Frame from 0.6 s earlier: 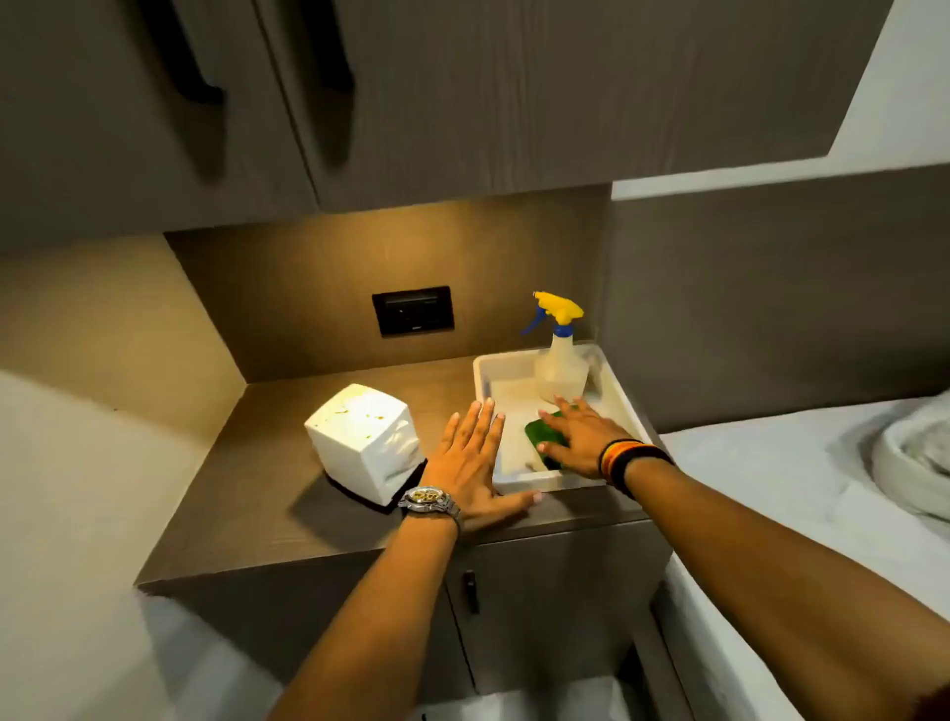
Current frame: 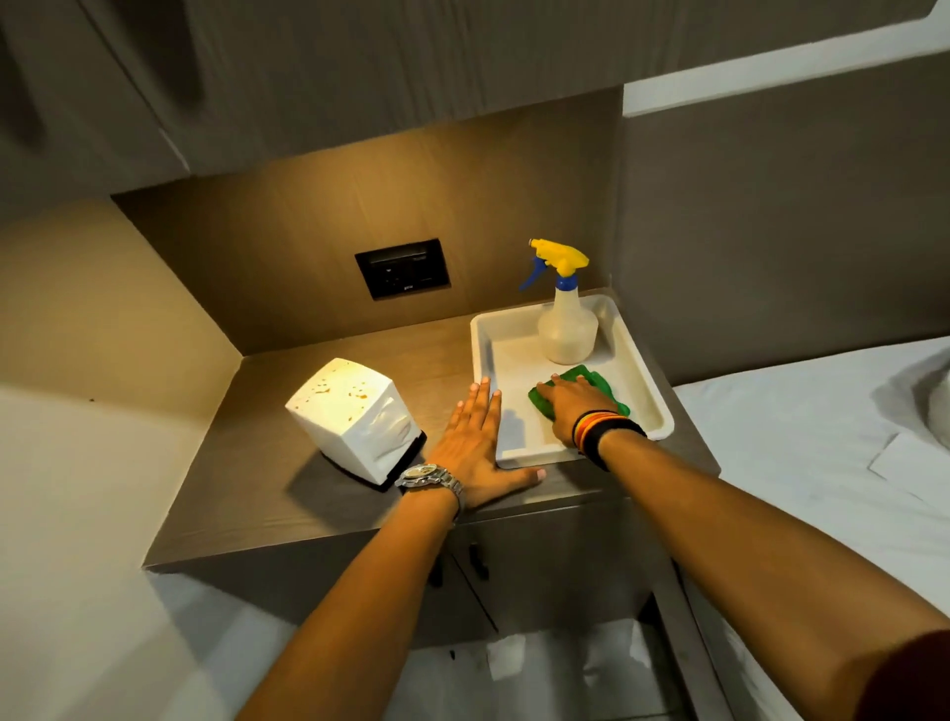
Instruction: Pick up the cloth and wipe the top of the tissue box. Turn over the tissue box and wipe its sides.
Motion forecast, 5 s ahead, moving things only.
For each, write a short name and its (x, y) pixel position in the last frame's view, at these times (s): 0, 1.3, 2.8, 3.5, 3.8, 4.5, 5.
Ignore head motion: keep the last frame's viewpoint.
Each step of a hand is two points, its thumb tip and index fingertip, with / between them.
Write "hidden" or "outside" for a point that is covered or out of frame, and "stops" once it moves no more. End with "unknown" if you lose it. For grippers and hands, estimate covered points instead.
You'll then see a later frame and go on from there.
green cloth: (579, 392) (336, 406) (321, 393) (322, 402) (393, 390) (362, 427) (372, 405)
white tissue box: (356, 421) (342, 422) (362, 421) (361, 417) (358, 414) (334, 436) (340, 436)
left hand: (542, 471)/(497, 386) (376, 435)/(293, 427) (388, 433)/(295, 420) (383, 433)/(293, 415) (365, 438)/(291, 399) (319, 396)/(315, 357) (326, 398)/(331, 367)
right hand: (563, 410)/(541, 390) (372, 439)/(323, 397) (353, 417)/(297, 394) (356, 415)/(306, 413) (411, 378)/(373, 364) (361, 448)/(376, 400) (378, 430)/(378, 384)

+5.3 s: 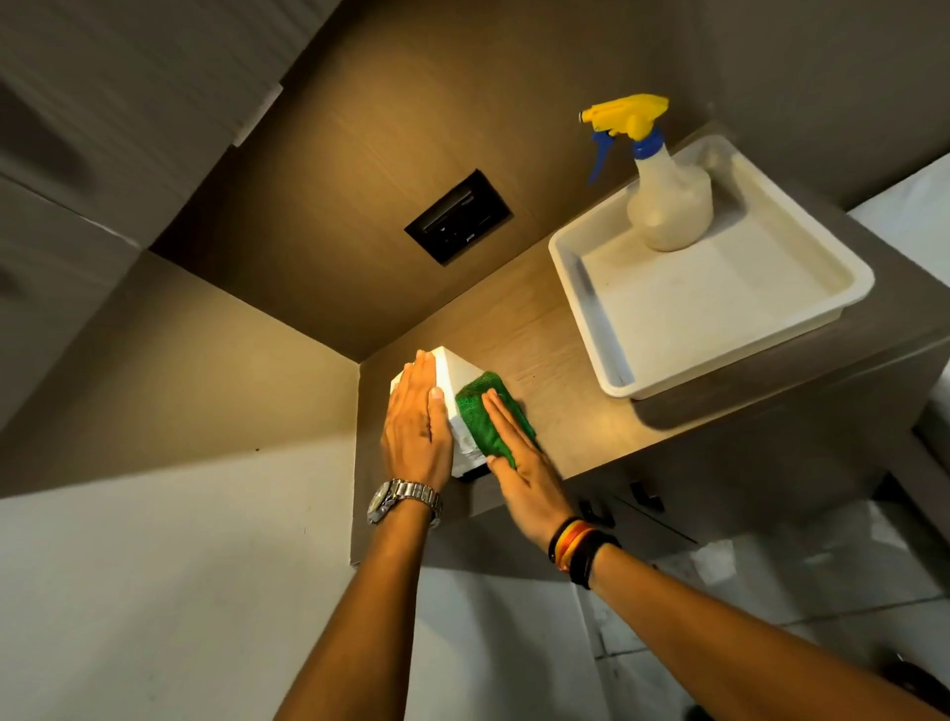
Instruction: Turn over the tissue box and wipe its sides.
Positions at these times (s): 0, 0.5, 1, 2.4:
green cloth: (491, 415) (478, 391) (489, 407) (535, 400)
right hand: (493, 449)/(489, 392) (481, 433)/(471, 368) (502, 451)/(487, 389) (566, 390)/(531, 345)

